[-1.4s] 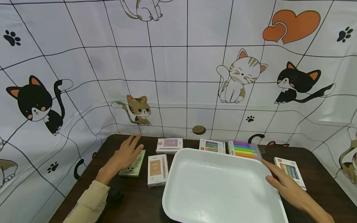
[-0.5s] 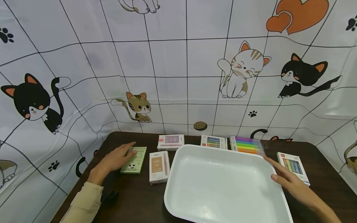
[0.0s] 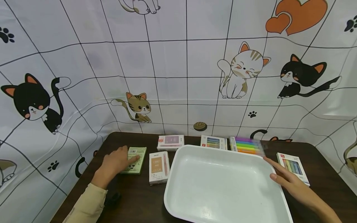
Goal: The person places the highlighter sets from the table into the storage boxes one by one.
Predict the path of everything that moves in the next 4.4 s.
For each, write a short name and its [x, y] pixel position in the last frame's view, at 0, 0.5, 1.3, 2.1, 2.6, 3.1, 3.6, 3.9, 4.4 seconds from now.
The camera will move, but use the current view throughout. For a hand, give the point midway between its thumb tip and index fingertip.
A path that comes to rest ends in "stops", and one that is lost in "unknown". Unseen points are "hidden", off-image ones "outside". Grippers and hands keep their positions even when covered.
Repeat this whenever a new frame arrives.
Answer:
green highlighter box: [134, 160] [135, 160] [137, 159] [138, 157] [137, 156] [137, 156] [139, 153] [145, 154] [158, 163]
left hand: [131, 152] [130, 161] [131, 164] [130, 156] [129, 155] [130, 154] [133, 152] [139, 154] [151, 161]

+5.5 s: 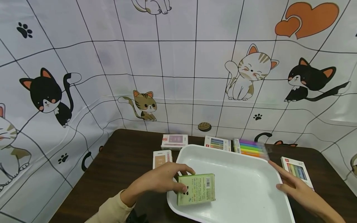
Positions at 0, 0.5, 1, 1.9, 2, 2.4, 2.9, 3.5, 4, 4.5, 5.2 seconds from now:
green highlighter box: [196, 189] [198, 197] [199, 201] stops
white highlighter box with orange label: [162, 160] [162, 160] [162, 160] [162, 160] [162, 160] [162, 160] [162, 160] [162, 160] [160, 165] stops
left hand: [189, 183] [192, 188] [192, 182] [171, 156] [169, 155] [166, 153] [164, 158] [157, 158] [156, 160] [157, 160] [156, 157]

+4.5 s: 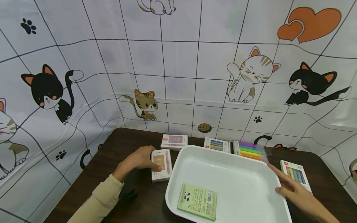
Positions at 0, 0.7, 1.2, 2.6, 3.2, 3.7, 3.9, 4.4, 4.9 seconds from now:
white highlighter box with orange label: [161, 165] [160, 164] [161, 163] [154, 151] [167, 156] [176, 163] [179, 166] [188, 179] [191, 187]
left hand: [156, 159] [156, 156] [156, 154] [149, 139] [160, 144] [170, 150] [173, 151] [183, 163] [188, 171]

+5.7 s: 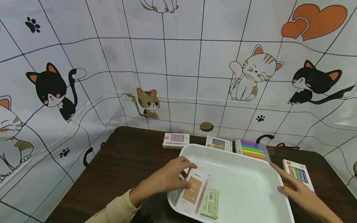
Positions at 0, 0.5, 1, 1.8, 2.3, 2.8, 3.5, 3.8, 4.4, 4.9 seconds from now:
left hand: [192, 176] [188, 174] [183, 163] [172, 151] [169, 149] [166, 147] [165, 148] [165, 148] [165, 145] [164, 140]

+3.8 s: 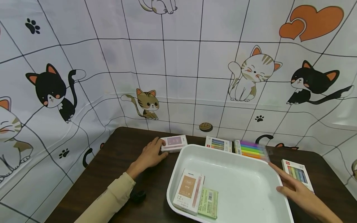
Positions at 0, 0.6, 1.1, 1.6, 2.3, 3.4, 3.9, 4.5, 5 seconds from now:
white highlighter box with purple label: [174, 142] [174, 143] [174, 143] [173, 143] [173, 143] [174, 143] [174, 140] [176, 137] [178, 136]
left hand: [165, 149] [164, 145] [163, 141] [163, 141] [163, 142] [163, 140] [162, 138] [162, 137] [165, 134]

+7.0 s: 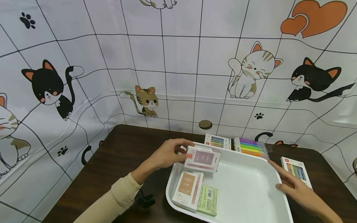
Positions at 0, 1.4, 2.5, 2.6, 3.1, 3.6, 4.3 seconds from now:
left hand: [189, 151] [190, 150] [191, 150] [190, 148] [183, 142] [182, 139] [183, 145]

